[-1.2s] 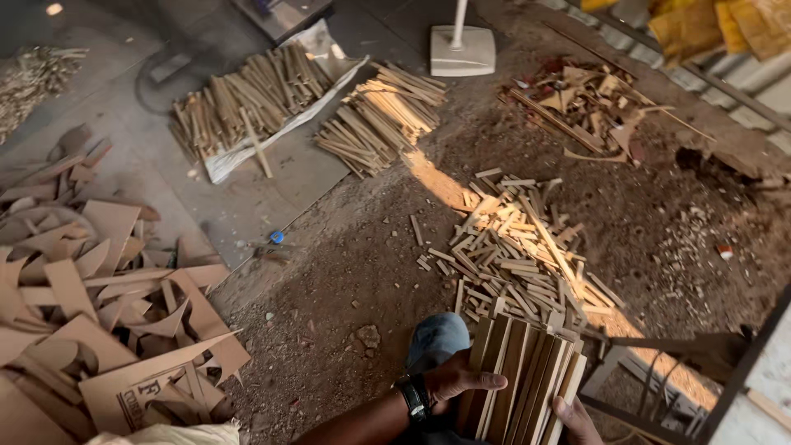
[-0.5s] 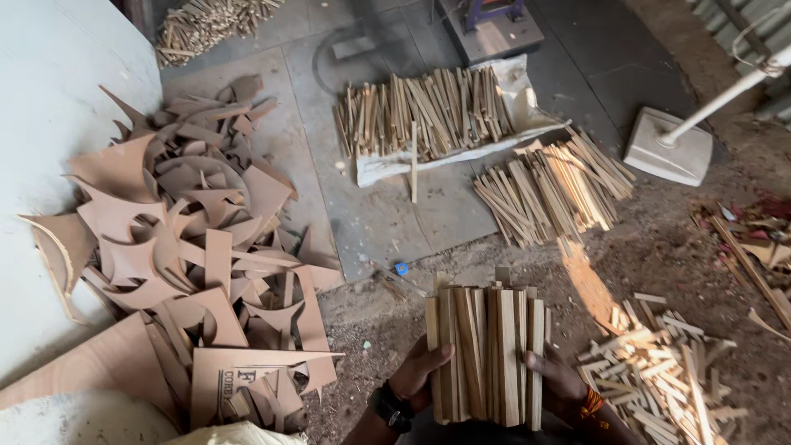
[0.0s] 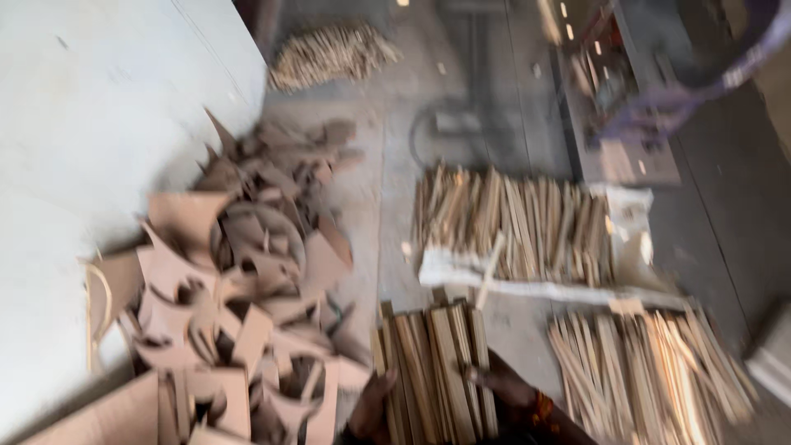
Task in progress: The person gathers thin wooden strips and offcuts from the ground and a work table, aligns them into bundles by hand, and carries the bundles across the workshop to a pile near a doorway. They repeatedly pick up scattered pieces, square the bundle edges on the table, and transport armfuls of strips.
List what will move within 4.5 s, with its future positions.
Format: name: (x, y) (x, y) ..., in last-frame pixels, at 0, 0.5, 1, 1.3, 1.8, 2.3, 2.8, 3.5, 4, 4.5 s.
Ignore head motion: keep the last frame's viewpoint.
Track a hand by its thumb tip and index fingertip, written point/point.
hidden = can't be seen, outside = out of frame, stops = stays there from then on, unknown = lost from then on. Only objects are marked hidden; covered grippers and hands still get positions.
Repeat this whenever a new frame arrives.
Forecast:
bundle of thin wooden strips: (434, 373) (379, 178) (363, 54) (339, 42) (321, 25) (318, 29) hidden hidden hidden hidden
left hand: (393, 369)/(405, 355) (338, 160)/(362, 161) (330, 23)/(346, 38) (323, 23)/(330, 32) (318, 20)/(302, 27) (338, 81)/(333, 88) (322, 95)/(323, 95) (404, 99)/(414, 97) (405, 147)/(419, 143) (443, 195)/(451, 197)
right hand: (473, 373)/(474, 346) (396, 157)/(399, 160) (377, 30)/(382, 56) (347, 22)/(353, 35) (318, 5)/(336, 0) (425, 59)/(442, 68) (373, 161)/(386, 187) (359, 212)/(361, 237) (385, 279)/(390, 298) (321, 256)/(313, 267)

